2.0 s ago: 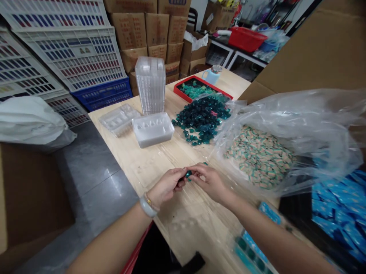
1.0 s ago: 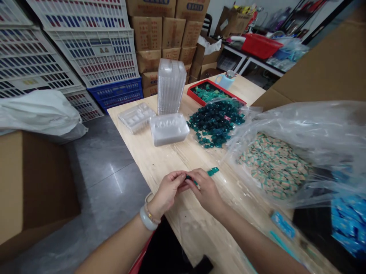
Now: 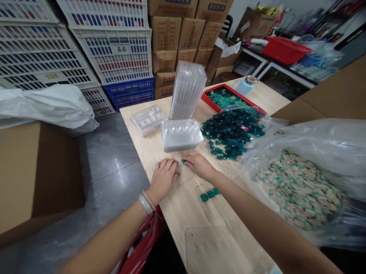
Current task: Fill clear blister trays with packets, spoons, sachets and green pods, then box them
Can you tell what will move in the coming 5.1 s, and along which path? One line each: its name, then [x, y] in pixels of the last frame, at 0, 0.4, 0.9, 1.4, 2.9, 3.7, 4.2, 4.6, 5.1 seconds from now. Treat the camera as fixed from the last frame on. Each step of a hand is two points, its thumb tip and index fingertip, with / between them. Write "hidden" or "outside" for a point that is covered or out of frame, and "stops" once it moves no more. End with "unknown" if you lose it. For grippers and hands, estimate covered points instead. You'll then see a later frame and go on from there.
green pod: [184, 162] [198, 167] stops
green pod: hidden hidden hidden hidden [181, 171] [196, 181] [196, 181] [197, 179] [201, 182]
left hand: [179, 174]/[181, 163] [200, 169]/[205, 165] [229, 135]/[224, 138] [231, 154]/[234, 154] [183, 171]/[185, 165] [196, 180]/[196, 174] [194, 180]/[195, 182] [194, 183]/[197, 182] [197, 186]/[199, 181]
right hand: [186, 162]/[182, 160] [218, 159]/[215, 153] [231, 150]/[229, 148] [245, 159]/[243, 158] [191, 171]/[189, 163] [197, 180]/[194, 178] [199, 182]/[198, 180] [198, 182]/[199, 182] [200, 185]/[204, 185]

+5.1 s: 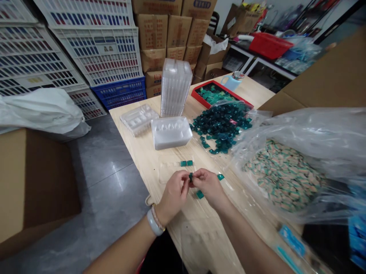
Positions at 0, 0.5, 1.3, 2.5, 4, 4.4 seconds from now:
green pod: [191, 177] [192, 183] [192, 188] [176, 164] hidden hidden
green pod: hidden hidden hidden hidden [217, 139] [210, 157]
left hand: [187, 180]/[189, 175] [191, 181]/[190, 184] [190, 183]/[188, 189] [168, 170]/[171, 163] [208, 141]/[213, 140] [213, 161]/[209, 160]
right hand: [190, 179]/[194, 179] [191, 183]/[193, 184] [193, 187]/[195, 188] [176, 166]/[176, 165] [217, 143]/[217, 144] [211, 161]/[211, 163]

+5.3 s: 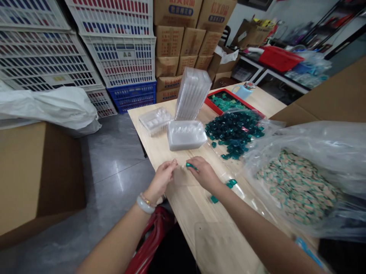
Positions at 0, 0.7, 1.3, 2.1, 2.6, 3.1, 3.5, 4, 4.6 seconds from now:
green pod: hidden hidden [194, 178] [189, 181] [194, 185] [191, 176] [178, 167] [177, 167] [181, 166]
left hand: [179, 163]/[179, 167] [190, 168]/[190, 168] [192, 178]/[196, 177] [193, 179]/[192, 180] [199, 185]/[199, 184] [196, 177]/[192, 176] [176, 177]/[177, 160] [176, 177]/[174, 157] [181, 180]/[186, 168]
right hand: [187, 168]/[183, 167] [191, 171]/[192, 171] [197, 175]/[197, 176] [192, 177]/[191, 180] [247, 139]/[242, 141] [193, 181]/[188, 176] [180, 170]/[179, 168] [177, 171]/[177, 166] [202, 155]/[200, 151]

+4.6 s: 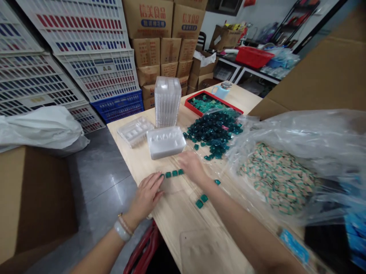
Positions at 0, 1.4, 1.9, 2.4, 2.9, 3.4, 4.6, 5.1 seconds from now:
green pod: hidden [235, 215] [258, 206] [254, 207] stops
green pod: hidden hidden [244, 221] [252, 223] [252, 213] stops
green pod: hidden hidden hidden hidden hidden hidden [257, 196] [274, 226]
right hand: [182, 161]/[180, 157] [240, 218]/[236, 212] [262, 210]/[256, 206] [255, 224]/[250, 215] [256, 219]/[252, 213] [255, 201]/[251, 194] [246, 197]/[250, 200] [257, 223]/[263, 227]

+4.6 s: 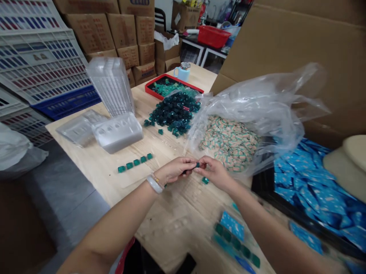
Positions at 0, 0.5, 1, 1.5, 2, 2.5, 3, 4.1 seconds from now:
green pod: [198, 164] [206, 181] [201, 204] [206, 189] [201, 182] stops
green pod: hidden hidden hidden [192, 201] [186, 195] [195, 189] [199, 189] [199, 197]
left hand: [200, 165]/[197, 169] [210, 186]/[206, 188] [211, 204]/[207, 209] [204, 193]/[203, 196] [194, 190]/[196, 182] [194, 186]/[196, 188] [197, 186]/[199, 186] [203, 199]/[200, 206]
right hand: [194, 168]/[200, 169] [202, 188]/[209, 189] [207, 207]/[206, 203] [207, 194]/[205, 191] [205, 191]/[204, 184] [196, 195]/[199, 198] [199, 195]/[201, 196] [202, 206]/[199, 196]

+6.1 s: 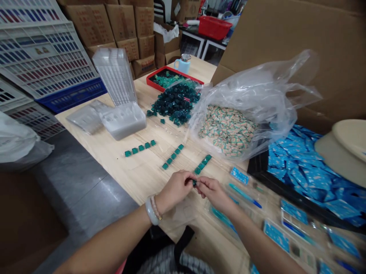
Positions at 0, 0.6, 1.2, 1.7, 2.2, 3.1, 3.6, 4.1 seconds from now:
green pod: [194, 183] [194, 176] [192, 174] stops
left hand: [191, 182]/[198, 181] [189, 180]/[195, 180] [187, 181]/[193, 175] [166, 96]/[168, 96] [181, 103]/[181, 100] [176, 110]/[176, 109] [174, 111]/[172, 109] [166, 104]/[168, 101]
right hand: [197, 184]/[198, 191] [197, 179]/[196, 178] [193, 178]/[190, 173] [195, 114]/[194, 112] [187, 98]/[188, 94] [179, 114]/[177, 109] [181, 112]/[178, 111] [186, 106]/[183, 103]

